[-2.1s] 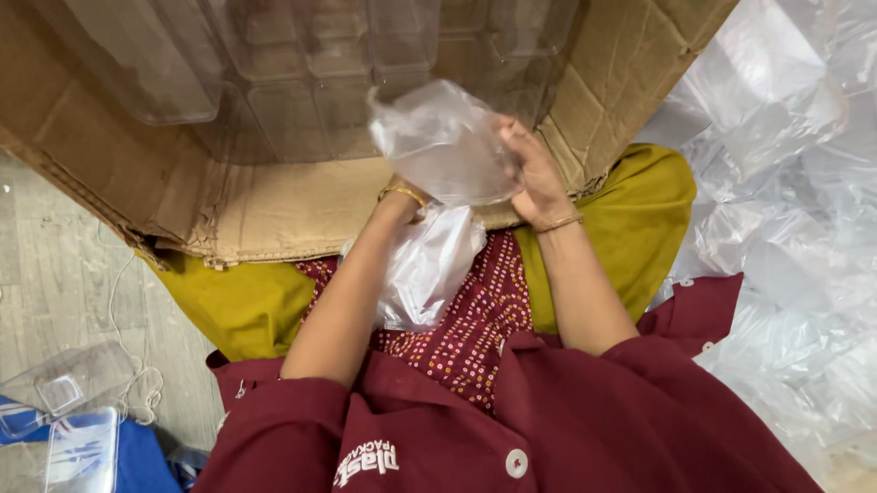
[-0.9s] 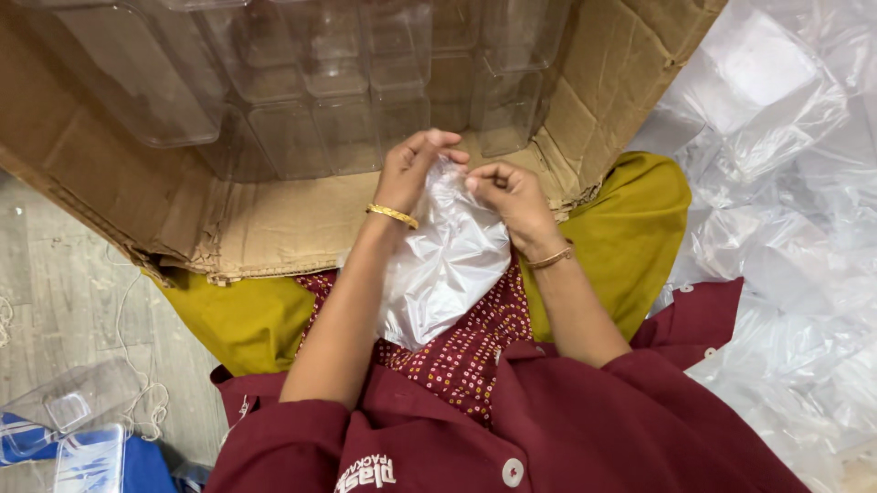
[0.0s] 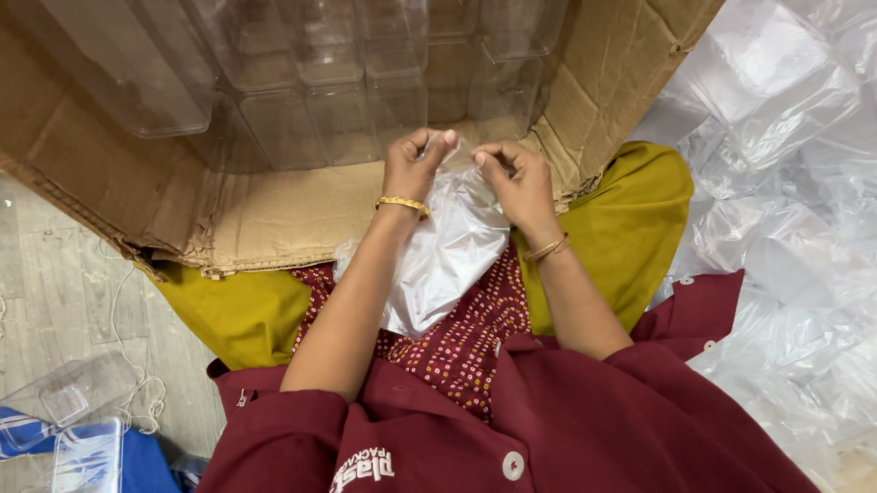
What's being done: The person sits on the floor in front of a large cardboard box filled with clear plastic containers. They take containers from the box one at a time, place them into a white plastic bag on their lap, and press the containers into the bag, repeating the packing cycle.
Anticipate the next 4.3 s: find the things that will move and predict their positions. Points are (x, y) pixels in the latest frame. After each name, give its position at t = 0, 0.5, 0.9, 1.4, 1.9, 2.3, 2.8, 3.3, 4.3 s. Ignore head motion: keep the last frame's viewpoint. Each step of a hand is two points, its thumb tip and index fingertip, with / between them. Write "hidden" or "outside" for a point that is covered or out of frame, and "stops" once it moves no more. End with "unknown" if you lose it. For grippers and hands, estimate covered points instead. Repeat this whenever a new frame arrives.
clear plastic container: (503, 96) (503, 96) (473, 120) (442, 210) (462, 195) (460, 185) (459, 174) (449, 184) (790, 120)
thin translucent plastic bag: (449, 240) (465, 179) (463, 179) (445, 249) (493, 236) (491, 136) (464, 93) (455, 142) (798, 102)
thin translucent plastic bag: hidden hidden hidden hidden (410, 283) (439, 273) (441, 274) (448, 280) (459, 266)
left hand: (451, 136)/(453, 147) (465, 112)/(448, 127) (445, 92)/(442, 102) (418, 168)/(429, 151) (430, 157)/(443, 150) (427, 169)/(427, 149) (429, 165)/(421, 154) (418, 205)/(417, 190) (479, 176)/(486, 152)
right hand: (480, 155)/(479, 153) (553, 122)/(549, 111) (520, 97)/(519, 93) (499, 177)/(493, 153) (526, 154)/(519, 146) (504, 153)/(501, 156) (507, 156)/(506, 146) (501, 193)/(494, 174) (853, 136)/(849, 108)

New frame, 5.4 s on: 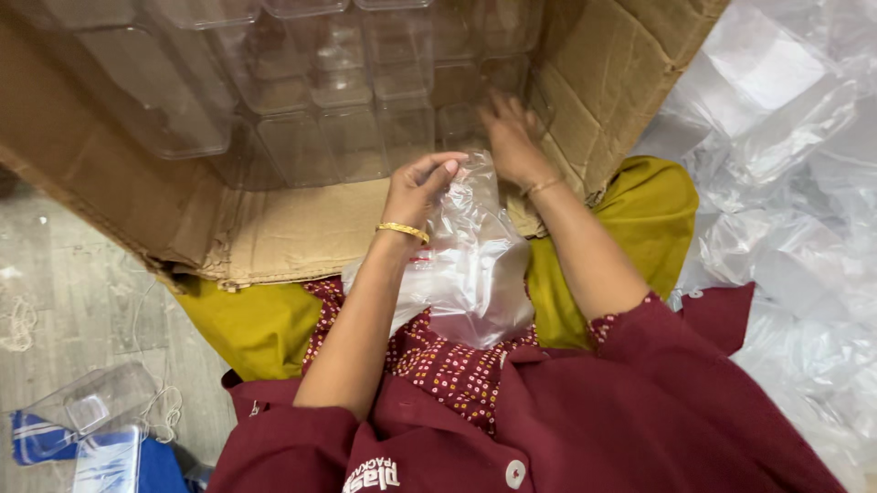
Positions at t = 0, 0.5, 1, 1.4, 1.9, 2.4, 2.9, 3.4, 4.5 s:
clear plastic container: (480, 120) (474, 102) (462, 98) (462, 98) (463, 112) (456, 157) (474, 187) (392, 197) hidden
thin translucent plastic bag: (477, 253) (477, 241) (478, 246) (480, 184) (477, 189) (472, 230) (485, 185) (397, 193) hidden
thin translucent plastic bag: hidden hidden hidden hidden hidden hidden hidden (456, 283) (436, 246)
left hand: (454, 166)/(463, 160) (445, 154)/(458, 151) (439, 143)/(452, 162) (440, 116)/(427, 131) (429, 117)/(432, 97) (424, 154)/(429, 129) (429, 151)/(440, 156) (440, 175)/(444, 171) (387, 155)/(400, 125)
right hand: (469, 149)/(470, 102) (475, 134)/(496, 104) (463, 162)/(456, 154) (537, 87)/(528, 89) (509, 122)/(485, 87) (501, 149)/(481, 121) (490, 137)/(482, 136) (452, 191)/(433, 153) (445, 176)/(435, 167)

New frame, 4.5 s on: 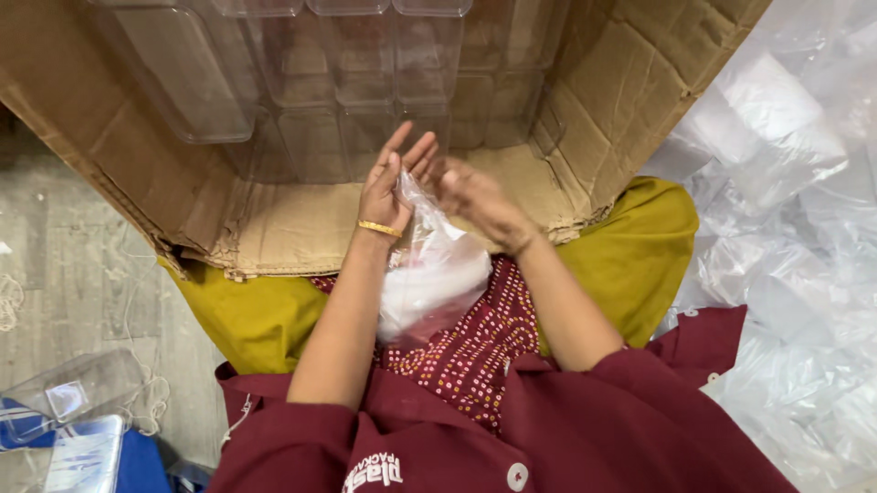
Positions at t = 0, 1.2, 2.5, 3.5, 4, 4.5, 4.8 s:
clear plastic container: (423, 131) (423, 131) (423, 131) (423, 131) (432, 148) (444, 196) (442, 196)
thin translucent plastic bag: (436, 246) (375, 258) (403, 216) (393, 174) (418, 140) (438, 152) (438, 145)
left hand: (394, 154)/(408, 126) (426, 181)/(430, 166) (426, 185)/(423, 172) (415, 173)/(413, 164) (406, 138)/(399, 125) (412, 152)/(416, 141) (407, 154)/(414, 146)
right hand: (449, 179)/(440, 170) (437, 202)/(427, 188) (444, 187)/(441, 187) (503, 166)/(495, 161) (470, 109)/(465, 94) (484, 162)/(466, 128) (483, 149)/(469, 131)

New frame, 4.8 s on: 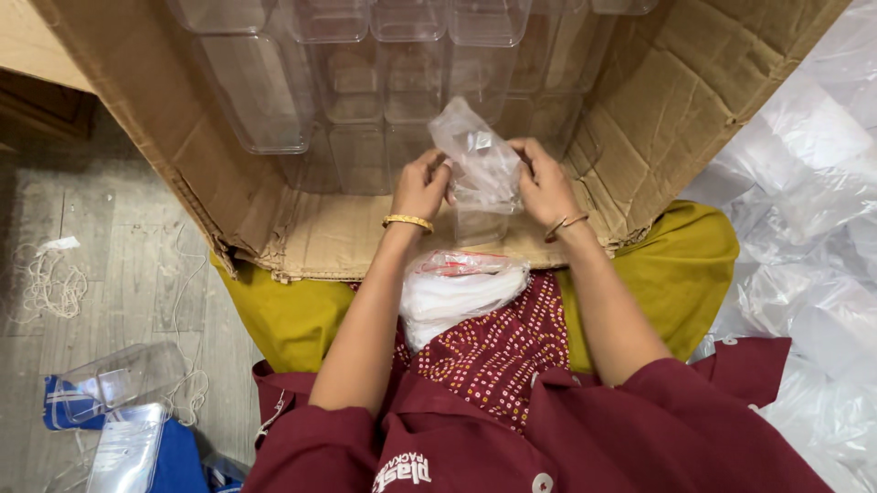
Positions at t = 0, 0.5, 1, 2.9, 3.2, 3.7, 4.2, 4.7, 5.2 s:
thin translucent plastic bag: (477, 157) (498, 134) (488, 156) hidden hidden hidden hidden hidden hidden
thin translucent plastic bag: hidden hidden hidden hidden hidden (441, 286) (459, 277) (543, 114) (419, 244)
left hand: (446, 165)/(453, 157) (457, 139)/(467, 146) (458, 191)/(452, 205) (437, 175)/(452, 180) (419, 167)/(438, 171) (400, 169)/(420, 171) (406, 167)/(426, 171) (393, 157)/(429, 183) (433, 180)/(449, 189)
right hand: (521, 162)/(508, 145) (505, 150)/(497, 150) (498, 186)/(500, 175) unknown

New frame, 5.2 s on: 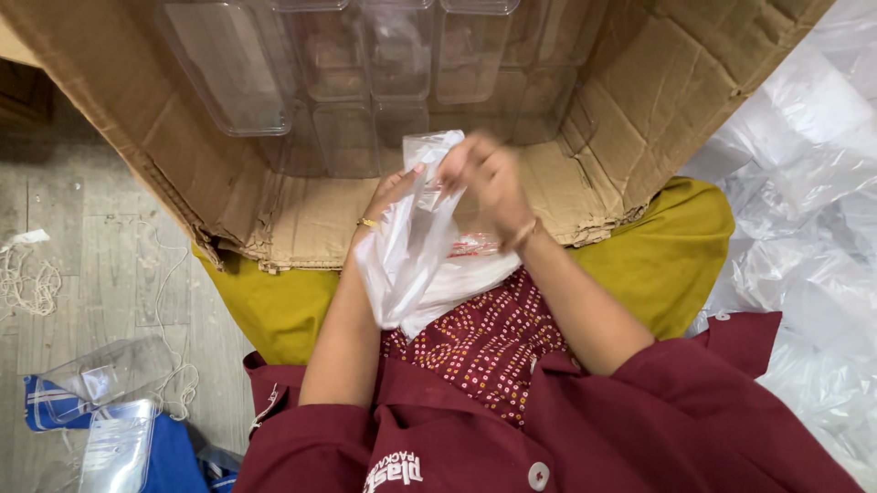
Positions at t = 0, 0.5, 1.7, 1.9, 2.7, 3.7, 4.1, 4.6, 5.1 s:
clear plastic container: (399, 129) (399, 129) (399, 129) (399, 129) (399, 129) (416, 132) (421, 140) (430, 173) (430, 181)
thin translucent plastic bag: (411, 233) (433, 251) (430, 235) (429, 235) (427, 237) (413, 184) (421, 201) (423, 234) (438, 229)
left hand: (423, 165)/(440, 174) (424, 148)/(446, 172) (381, 133)/(416, 145) (414, 154)/(418, 143) (426, 162)/(431, 161) (381, 119)/(386, 96) (384, 123)/(380, 96) (389, 149)/(401, 124) (394, 145)/(400, 137)
right hand: (441, 180)/(439, 177) (461, 174)/(461, 159) (451, 181)/(452, 175) (451, 180)/(447, 172) (452, 177)/(446, 176) (456, 120)/(445, 97) (460, 120)/(448, 95) (475, 148)/(454, 121) (455, 138)/(448, 138)

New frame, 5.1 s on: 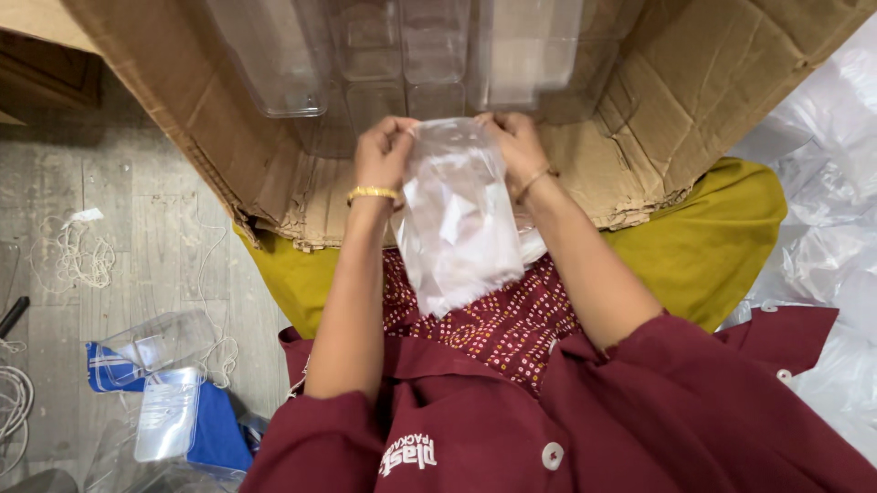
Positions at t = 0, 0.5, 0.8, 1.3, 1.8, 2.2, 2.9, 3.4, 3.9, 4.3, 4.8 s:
clear plastic container: (449, 164) (449, 184) (423, 210) (626, 79) hidden hidden hidden hidden hidden hidden hidden
thin translucent plastic bag: (456, 212) (448, 163) (418, 209) (625, 70) hidden hidden hidden hidden hidden hidden hidden
thin translucent plastic bag: hidden (422, 278) (428, 295) (437, 244) (457, 205) (506, 224) (608, 283) (638, 280) (623, 281) (661, 275) (662, 204)
pile of bagged plastic containers: (829, 233) (829, 233) (829, 233) (829, 233) (829, 233) (829, 233) (829, 233) outside outside outside outside
left hand: (414, 127)/(421, 119) (416, 186)/(417, 181) (416, 217)/(412, 205) (478, 185)/(473, 169) (471, 177)/(476, 155) (555, 178)/(566, 166) (619, 357)/(613, 353) (689, 388)/(711, 393) (670, 396)/(678, 397) (708, 380)/(765, 358) (744, 271)/(761, 237)
right hand: (476, 120)/(469, 120) (467, 179)/(468, 175) (470, 173)/(457, 160) (664, 168)/(710, 100) outside (836, 222)/outside outside outside outside outside outside

